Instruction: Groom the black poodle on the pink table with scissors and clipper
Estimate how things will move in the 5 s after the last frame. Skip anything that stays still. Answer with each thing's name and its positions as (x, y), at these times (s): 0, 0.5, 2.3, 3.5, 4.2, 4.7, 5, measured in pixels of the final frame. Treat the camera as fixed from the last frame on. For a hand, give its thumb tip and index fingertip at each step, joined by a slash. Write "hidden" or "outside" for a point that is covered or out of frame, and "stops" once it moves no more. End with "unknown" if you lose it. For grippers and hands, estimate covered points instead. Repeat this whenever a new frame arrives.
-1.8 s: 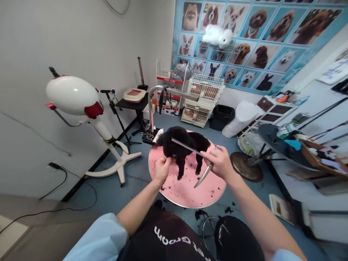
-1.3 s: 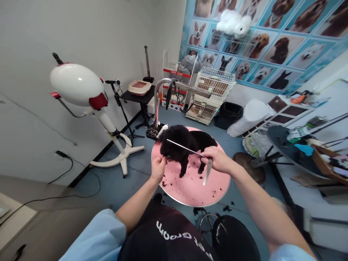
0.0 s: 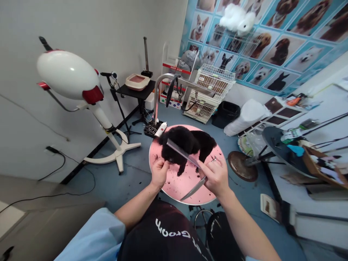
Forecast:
purple metal grooming comb: (184, 153) (193, 155) hidden (182, 177) stops
curved steel scissors: (197, 187) (193, 190) hidden (180, 168) (184, 163) (184, 161) (199, 156)
black poodle: (185, 145) (187, 146) (183, 144) (180, 142) (177, 141) stops
left hand: (170, 159)/(168, 168) (172, 160)/(170, 168) (168, 156)/(168, 167) (160, 156)/(159, 168) stops
right hand: (201, 166)/(195, 162) (198, 175)/(194, 166) unknown

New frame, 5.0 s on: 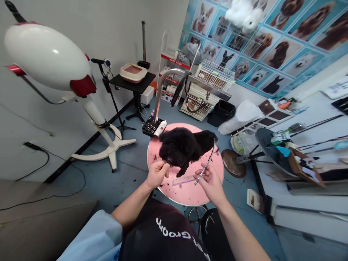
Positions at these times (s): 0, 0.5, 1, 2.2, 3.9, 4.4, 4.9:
purple metal grooming comb: (185, 179) (185, 179) (185, 179) (185, 179) (193, 181) (177, 171) (177, 170)
curved steel scissors: (207, 163) (191, 172) (196, 168) (204, 152) (192, 178) (185, 203) (188, 199)
left hand: (170, 162)/(167, 175) (171, 163)/(167, 175) (171, 166)/(169, 177) (172, 169)/(170, 180) (166, 162)/(163, 172) (166, 165)/(163, 174) (164, 167)/(162, 176)
right hand: (196, 176)/(197, 166) (198, 188)/(190, 182) (208, 184)/(195, 175) (208, 167)/(199, 157) (186, 178)/(182, 183) (195, 180)/(190, 182) (194, 180)/(192, 183)

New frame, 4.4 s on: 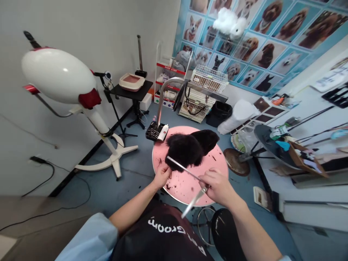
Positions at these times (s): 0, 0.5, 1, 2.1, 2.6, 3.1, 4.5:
purple metal grooming comb: (185, 169) (185, 168) (190, 155) (212, 171) (198, 186) stops
curved steel scissors: (196, 199) (198, 195) (212, 165) (219, 175) (210, 175) (190, 167) (192, 172)
left hand: (173, 166)/(171, 175) (172, 168)/(171, 177) (172, 169)/(170, 178) (171, 164)/(169, 175) (165, 157)/(164, 168) (161, 154)/(161, 165) (171, 165)/(170, 175)
right hand: (203, 176)/(198, 178) (202, 177)/(200, 180) (204, 172)/(205, 175) (209, 168)/(210, 175) (209, 192)/(202, 177) (200, 183)/(185, 174) (202, 191)/(188, 178)

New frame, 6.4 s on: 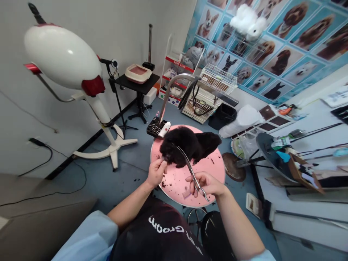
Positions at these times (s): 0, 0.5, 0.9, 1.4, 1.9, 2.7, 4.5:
purple metal grooming comb: (193, 190) (193, 190) (193, 190) (193, 190) (197, 186) (189, 170) (173, 180)
curved steel scissors: (192, 173) (185, 170) (182, 168) (195, 172) (192, 185) (196, 206) (174, 224)
left hand: (166, 161)/(164, 171) (166, 160)/(164, 171) (167, 161)/(164, 172) (167, 159)/(164, 165) (178, 156)/(173, 166) (177, 160)/(172, 168) (191, 155)/(191, 159)
right hand: (201, 195)/(187, 181) (186, 185)/(180, 176) (183, 181)/(179, 171) (187, 174)/(187, 171) (189, 186)/(192, 190) (207, 186)/(203, 182) (180, 196)/(176, 196)

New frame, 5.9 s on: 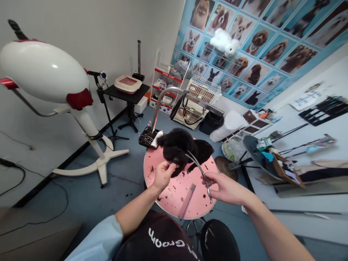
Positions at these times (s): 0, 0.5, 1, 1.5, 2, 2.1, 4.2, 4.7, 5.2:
purple metal grooming comb: (187, 202) (187, 202) (187, 202) (187, 202) (187, 202) (187, 202) (191, 174) (181, 193) (182, 221)
curved steel scissors: (202, 173) (196, 164) (192, 163) (191, 174) (197, 170) (195, 172) (178, 212) (190, 221) (192, 259)
black poodle: (184, 149) (181, 149) (178, 149) (178, 150) (178, 150) (178, 151) hidden hidden (194, 166)
left hand: (175, 163)/(176, 167) (172, 166)/(174, 170) (172, 169)/(174, 173) stops
right hand: (212, 189)/(205, 186) (211, 175)/(202, 175) (210, 173)/(202, 174) (204, 187)/(195, 183) (213, 188)/(199, 181) (208, 189)/(197, 183) (188, 197)/(185, 186) (196, 221)/(189, 219) (210, 243)/(200, 241)

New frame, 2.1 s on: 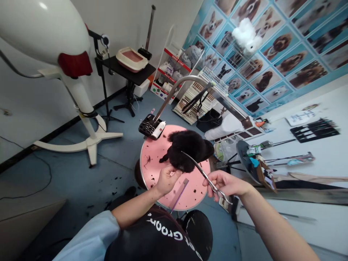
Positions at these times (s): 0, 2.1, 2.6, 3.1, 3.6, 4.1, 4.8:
purple metal grooming comb: (179, 194) (197, 175) (184, 193) (182, 220) (196, 208) (213, 205) (196, 215)
curved steel scissors: (205, 175) (180, 212) (190, 221) (190, 257) (199, 231) (221, 224) (201, 217)
black poodle: (188, 149) hidden hidden (196, 165) (205, 172) (209, 172) (213, 175)
right hand: (220, 198)/(205, 187) (191, 198)/(189, 187) (196, 221)/(189, 219) (207, 243)/(198, 240) (218, 234)/(208, 226) (236, 222)/(224, 214) (211, 211)/(208, 213)

